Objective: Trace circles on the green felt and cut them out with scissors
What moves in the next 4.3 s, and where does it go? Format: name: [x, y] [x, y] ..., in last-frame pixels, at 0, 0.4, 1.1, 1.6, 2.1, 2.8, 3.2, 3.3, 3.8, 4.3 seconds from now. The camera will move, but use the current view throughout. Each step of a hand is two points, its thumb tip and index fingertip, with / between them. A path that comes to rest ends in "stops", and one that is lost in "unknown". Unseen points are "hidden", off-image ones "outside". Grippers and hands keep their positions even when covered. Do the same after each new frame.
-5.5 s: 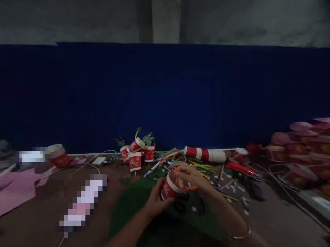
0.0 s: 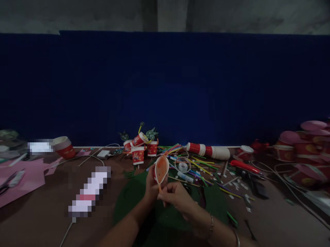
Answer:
red paper cup with white rim: [161, 171] [161, 168] [165, 175] [170, 176] [171, 179] [173, 181] stops
orange plastic straw piece: [160, 185] [159, 188] [164, 199] [171, 192] [176, 199] [181, 203] [182, 204] [181, 204] [183, 205] [184, 205]
left hand: [167, 176]/[159, 164] [167, 176]/[159, 164] [171, 181]/[164, 167] [174, 186]/[168, 168] [176, 190]/[169, 170] [176, 192]/[170, 171] [176, 191]/[173, 170] [177, 191]/[172, 170] [177, 191]/[174, 170] [177, 191]/[175, 172]
right hand: [158, 195]/[164, 201] [158, 210]/[156, 213] [172, 213]/[171, 216] [178, 165]/[174, 163] [174, 171]/[176, 179] [179, 173]/[177, 178] [180, 172]/[178, 177] [181, 171]/[178, 176] stops

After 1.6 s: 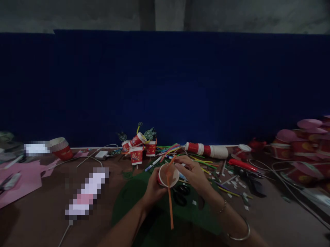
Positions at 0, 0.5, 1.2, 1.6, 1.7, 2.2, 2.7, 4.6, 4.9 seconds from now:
red paper cup with white rim: [168, 176] [170, 179] [172, 180] [172, 180] [172, 180] [173, 181] [173, 181] [164, 176] [165, 175]
orange plastic straw piece: [170, 192] [174, 199] [179, 203] [180, 204] [180, 204] [182, 205] [183, 205] [156, 179] [156, 180]
left hand: [173, 186]/[166, 168] [174, 190]/[167, 170] [175, 192]/[169, 171] [175, 191]/[172, 170] [176, 191]/[171, 169] [175, 191]/[173, 170] [176, 190]/[174, 171] [172, 185]/[170, 174] unknown
right hand: [176, 165]/[173, 163] [173, 170]/[175, 179] [178, 173]/[175, 178] [179, 172]/[176, 177] [179, 171]/[176, 176] [178, 170]/[176, 176] [179, 170]/[176, 174] [175, 168]/[177, 172] [181, 161]/[181, 165]

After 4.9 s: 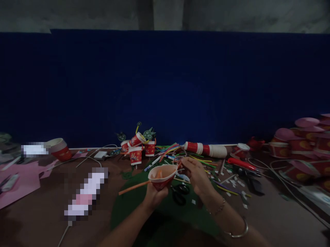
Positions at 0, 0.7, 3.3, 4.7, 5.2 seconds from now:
red paper cup with white rim: [164, 175] [167, 172] [183, 200] [172, 178] [179, 178]
orange plastic straw piece: [155, 180] [167, 170] [185, 202] [173, 176] [178, 175]
right hand: [180, 160]/[180, 165] [193, 152]/[190, 148] [171, 173]/[167, 177] [178, 183]/[174, 187] [184, 176]/[184, 183]

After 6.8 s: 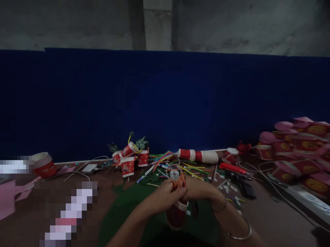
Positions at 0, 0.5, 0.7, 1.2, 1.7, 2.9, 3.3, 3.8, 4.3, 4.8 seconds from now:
red paper cup with white rim: [176, 211] [176, 206] [176, 206] [169, 191] [172, 187] [171, 196] [169, 196] [171, 193] [168, 174] [164, 172]
orange plastic straw piece: [179, 182] [177, 179] [176, 178] [164, 167] [166, 175] [171, 176] [172, 177] [175, 173] [168, 165] [165, 163]
left hand: [183, 186]/[184, 191] [182, 182]/[183, 180] [182, 181]/[183, 172] [168, 167]/[166, 166] [172, 175]/[173, 173] [171, 181]/[176, 184] [174, 181]/[176, 182] [174, 180]/[175, 171] [175, 180]/[172, 165] [170, 175]/[167, 160]

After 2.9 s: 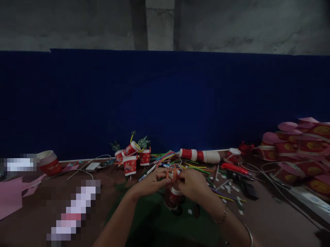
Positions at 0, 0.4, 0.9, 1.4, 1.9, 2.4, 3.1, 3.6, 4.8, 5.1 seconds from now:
red paper cup with white rim: [173, 194] [171, 195] [173, 192] [170, 173] [166, 171] [174, 176] [173, 184] [175, 183] [171, 173] [167, 170]
orange plastic straw piece: [173, 175] [174, 176] [177, 172] [170, 164] [167, 162] [176, 171] [174, 174] [176, 174] [171, 160] [168, 161]
left hand: [173, 179]/[178, 183] [176, 180]/[178, 181] [176, 179]/[177, 170] [176, 179]/[174, 164] [172, 174]/[168, 159] [180, 186]/[176, 166] [182, 192]/[181, 177] [182, 189]/[180, 173] [177, 173]/[170, 166] [176, 175]/[166, 167]
right hand: [176, 178]/[179, 183] [176, 181]/[178, 185] [177, 176]/[182, 184] [182, 163]/[180, 169] [193, 156]/[194, 146] [182, 165]/[183, 168] [179, 169]/[176, 170] [181, 166]/[179, 167] [185, 171]/[182, 172] [182, 175]/[175, 174]

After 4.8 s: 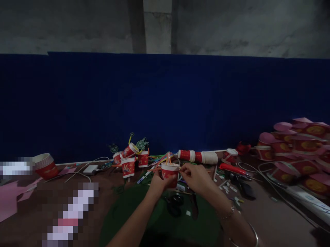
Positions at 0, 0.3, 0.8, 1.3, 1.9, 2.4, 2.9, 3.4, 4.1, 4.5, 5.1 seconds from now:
red paper cup with white rim: [170, 174] [166, 171] [165, 169] [167, 169] [171, 177] [172, 178] [174, 178] [159, 170] [130, 197] stops
orange plastic straw piece: [169, 161] [167, 163] [167, 164] [169, 164] [177, 175] [175, 176] [178, 175] [159, 162] [132, 190] stops
left hand: [175, 175]/[168, 168] [174, 177]/[164, 168] [172, 176]/[165, 164] [174, 177]/[168, 162] [180, 189]/[176, 168] [171, 180]/[176, 167] [173, 182]/[182, 168] [160, 173]/[164, 165] [157, 181]/[156, 177] [186, 235]/[186, 208] [175, 235]/[180, 211]
right hand: [183, 172]/[180, 173] [180, 176]/[173, 176] [181, 178]/[175, 180] [179, 174]/[177, 174] [178, 167]/[181, 173] [179, 165]/[180, 171] [178, 166]/[181, 173] [185, 162]/[182, 157] [183, 187]/[181, 185] [178, 185]/[177, 183] [189, 190]/[184, 187]

